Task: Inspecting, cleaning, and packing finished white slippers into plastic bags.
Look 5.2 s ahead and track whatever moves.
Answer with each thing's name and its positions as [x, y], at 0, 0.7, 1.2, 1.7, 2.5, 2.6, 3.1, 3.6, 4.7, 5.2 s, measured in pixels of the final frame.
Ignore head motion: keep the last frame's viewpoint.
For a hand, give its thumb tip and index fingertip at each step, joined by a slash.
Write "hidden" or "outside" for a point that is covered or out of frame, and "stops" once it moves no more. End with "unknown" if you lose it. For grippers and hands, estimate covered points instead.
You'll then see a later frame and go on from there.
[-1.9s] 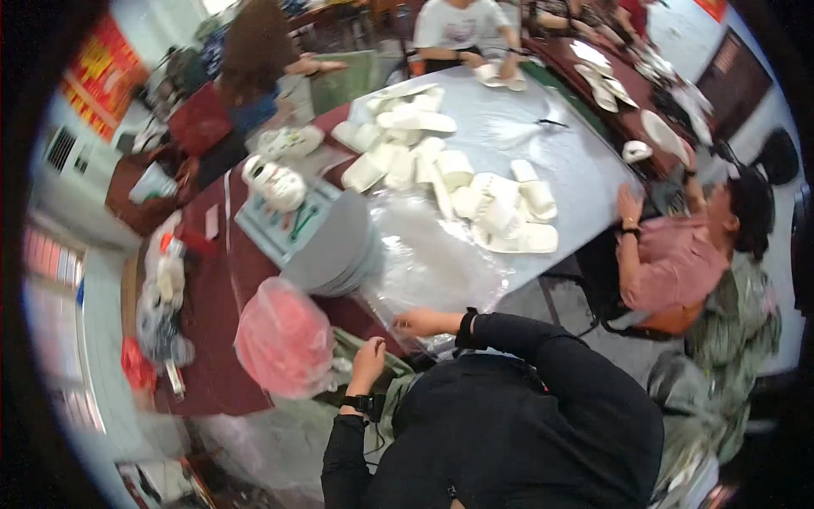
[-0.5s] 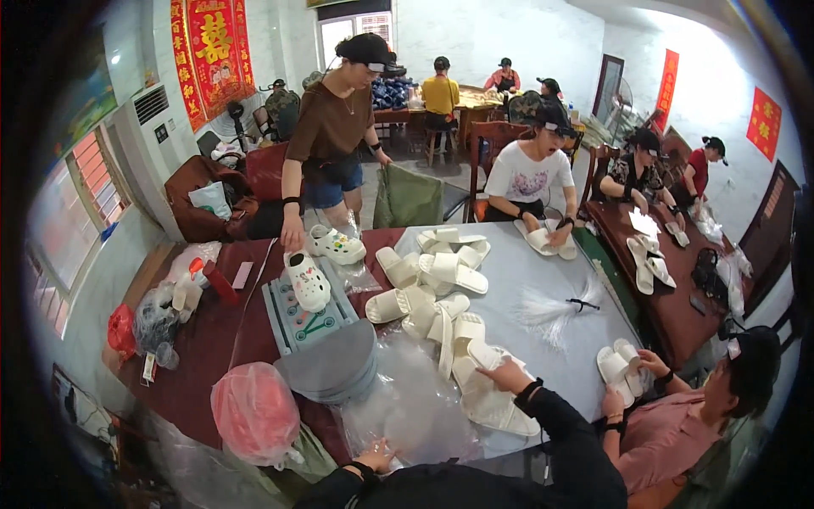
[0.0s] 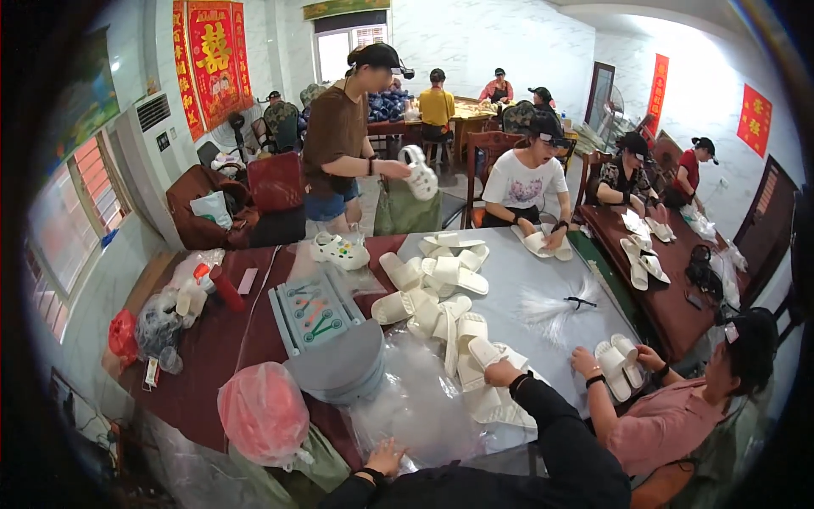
pair of white slippers: [496, 363] [425, 409] [431, 414] [421, 404] [424, 414] [424, 414] [426, 409] [481, 441] [472, 474] [453, 457]
left hand: [396, 464]/[405, 450] [397, 463]/[400, 445] [393, 458]/[403, 444] [390, 459]/[399, 447] [397, 463]/[399, 452] [393, 463]/[396, 452] [394, 463]/[406, 450] [419, 461]/[434, 451] [424, 453]/[418, 435] [403, 446]/[405, 431]
right hand: [491, 381]/[487, 380] [435, 405]/[433, 403] [424, 413]/[431, 402] [415, 409]/[417, 404] [485, 384]/[495, 374] [468, 377]/[478, 369] [418, 424]/[423, 413] [485, 449]/[485, 439] [468, 489]/[469, 475] [450, 468]/[454, 458]

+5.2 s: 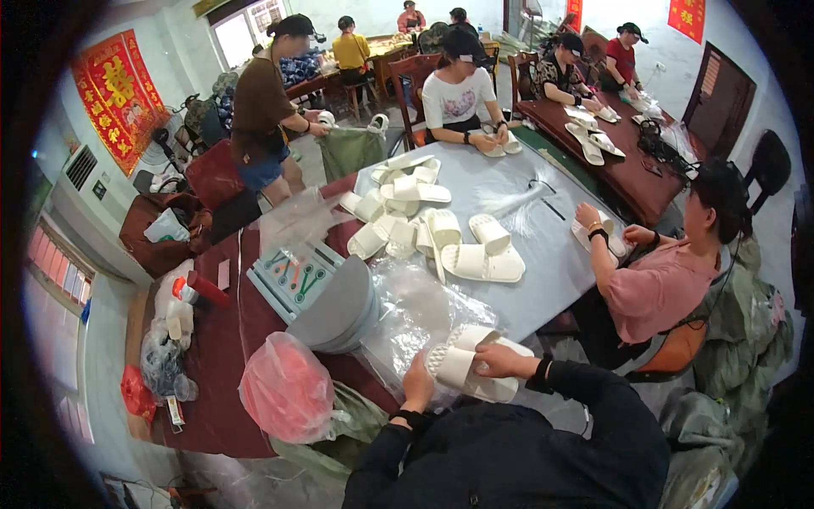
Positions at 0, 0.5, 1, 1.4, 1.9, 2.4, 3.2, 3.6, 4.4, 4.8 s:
pair of white slippers: [476, 363] [473, 356] [439, 333] [441, 336] [437, 334] [432, 373] [362, 397] [363, 435] [381, 425] [383, 439]
clear plastic bag: [420, 326] [423, 325] [426, 326] [430, 328] [432, 331] [435, 372] [373, 388] [365, 433] [384, 423] [384, 436]
green woven sack: [343, 433] [343, 433] [343, 433] [343, 433] [343, 433] [343, 433] [348, 459] [344, 461] [349, 462] [336, 462]
left hand: [426, 367]/[422, 352] [432, 364]/[427, 347] [428, 360]/[432, 340] [435, 367]/[442, 349] [456, 365]/[466, 352] [390, 352]/[399, 347] [375, 444]/[361, 440] [395, 473]/[389, 465] [418, 480]/[415, 481] [413, 486]/[412, 482]
right hand: [477, 372]/[477, 362] [471, 362]/[472, 353] [436, 346]/[436, 339] [441, 353]/[444, 346] [445, 347]/[443, 335] [456, 373]/[439, 347] [401, 378]/[385, 367] [367, 420]/[366, 422] [385, 414]/[384, 415] [371, 434]/[375, 430]

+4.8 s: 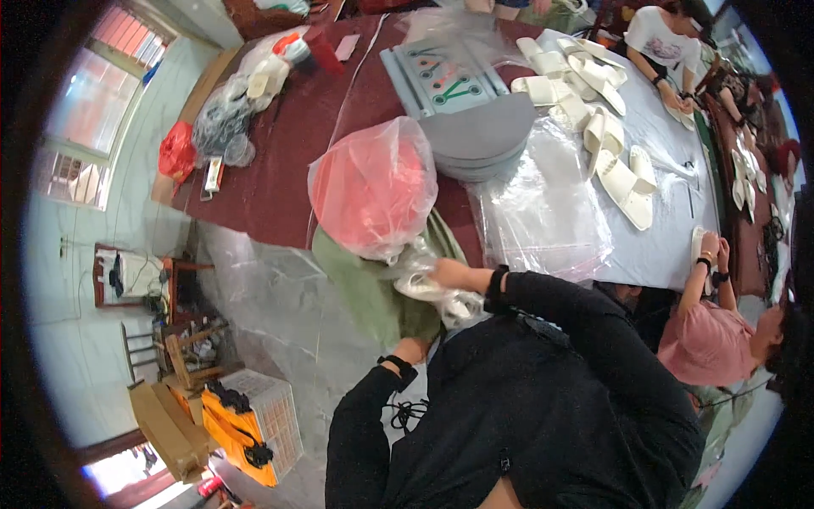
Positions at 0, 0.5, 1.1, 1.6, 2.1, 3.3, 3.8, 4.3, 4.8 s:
pair of white slippers: [628, 186] [628, 186] [628, 186] [628, 186] [631, 182] [587, 167] [639, 188] [613, 170] [603, 177]
green woven sack: [383, 295] [402, 276] [394, 268] [405, 267] stops
left hand: [424, 352]/[424, 346] [414, 342]/[410, 341] [407, 324]/[391, 315] [510, 260]/[510, 251] [506, 264]/[514, 250] [487, 272]/[493, 255] [513, 265]/[522, 247] [509, 263]/[517, 250] [508, 260]/[514, 243]
right hand: [427, 279]/[430, 276] [435, 288]/[437, 278] [544, 229]/[539, 228] [600, 192]/[605, 192] [591, 163]/[600, 163] [577, 177]/[571, 173] [611, 184]/[611, 180] [624, 171]/[615, 162] [609, 169]/[599, 171]

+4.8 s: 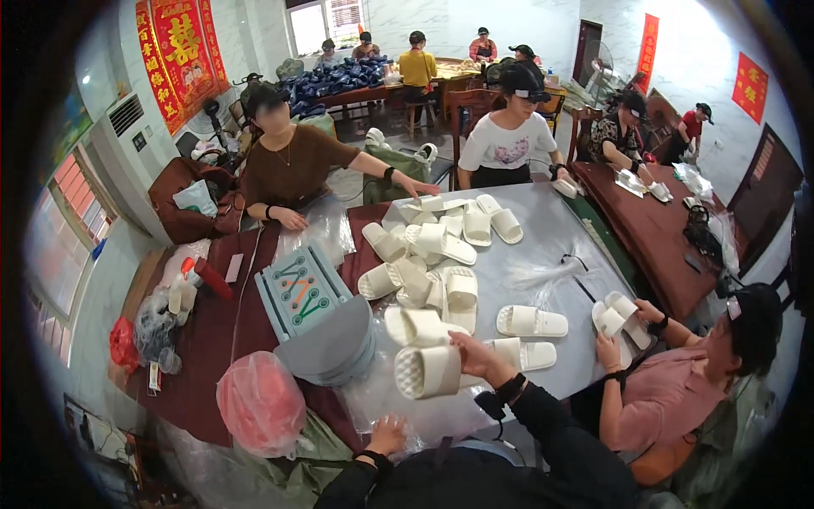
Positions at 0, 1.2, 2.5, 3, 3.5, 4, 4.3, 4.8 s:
pair of white slippers: [432, 352] [414, 438] [414, 395] [399, 392] [394, 396] [394, 401] [387, 398] [368, 403]
clear plastic bag: [413, 402] [414, 380] [406, 378] [407, 382] [404, 386] [406, 392] [398, 398] [379, 403]
left hand: [401, 435]/[403, 418] [368, 402]/[364, 386] [389, 421]/[385, 405] [385, 427]/[379, 429] [366, 413]/[365, 419] [353, 409]/[354, 415] [346, 408]/[350, 418] [312, 390]/[318, 402]
right hand: [453, 332]/[444, 339] [430, 409]/[420, 415] [410, 385]/[393, 387] [402, 380]/[384, 389] [399, 372]/[397, 371] [400, 375]/[405, 367] [409, 394]/[413, 370] [433, 407]/[425, 397]

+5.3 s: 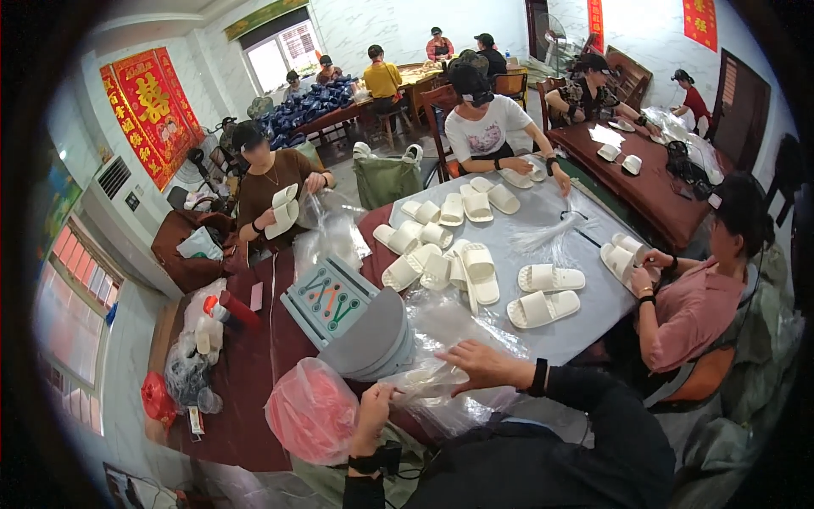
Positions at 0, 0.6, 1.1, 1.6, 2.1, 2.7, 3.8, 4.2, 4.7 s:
pair of white slippers: [429, 377] [427, 367] [384, 422] [347, 475] [381, 457] hidden hidden hidden hidden
clear plastic bag: [435, 382] [430, 382] [407, 423] [358, 476] [386, 458] hidden hidden hidden hidden
green woven sack: [388, 467] [388, 467] [365, 483] [372, 488] [382, 480] [370, 463] [354, 462] stops
left hand: [391, 386]/[400, 391] [373, 419]/[370, 413] [392, 468]/[382, 461] [428, 485]/[425, 477] outside [415, 483]/[412, 479] [446, 424]/[449, 405] [451, 427]/[452, 408] [455, 428]/[453, 408]
right hand: [456, 388]/[440, 354] [461, 366]/[441, 356] [435, 418]/[421, 406] [393, 471]/[365, 459] [398, 471]/[376, 460] [429, 440]/[430, 430] [526, 317]/[541, 307] [526, 309]/[551, 294] [531, 294]/[541, 286]

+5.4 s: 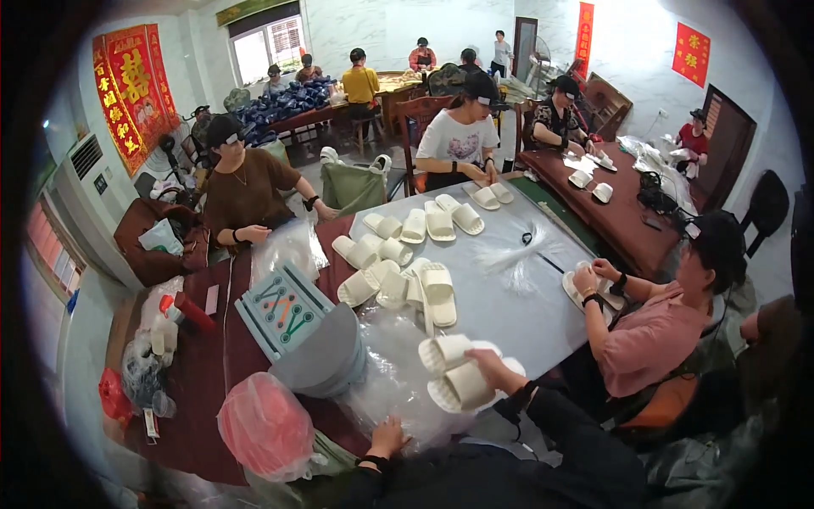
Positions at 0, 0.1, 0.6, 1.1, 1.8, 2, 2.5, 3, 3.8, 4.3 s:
pair of white slippers: [468, 373] [453, 404] [449, 433] [442, 441] [470, 439] [475, 437] [481, 434] [486, 428] [457, 395] [440, 390]
clear plastic bag: [398, 377] [398, 377] [411, 370] [415, 375] [411, 385] [413, 384] [411, 381] [410, 391] [405, 380] [408, 381]
left hand: [409, 437]/[398, 418] [409, 433]/[396, 417] [392, 422]/[387, 412] [385, 422]/[388, 410] [416, 435]/[415, 416] [424, 441]/[429, 424] [428, 436]/[423, 422] [403, 402]/[406, 397] [414, 413]/[414, 396] [416, 418]/[424, 400]
right hand: [471, 347]/[465, 352] [458, 381]/[454, 388] [453, 411]/[449, 416] [449, 416]/[446, 421] [480, 415]/[475, 419] [485, 415]/[480, 419] [494, 412]/[488, 417] [499, 407]/[490, 412] [458, 375]/[455, 379] [425, 366]/[409, 375]

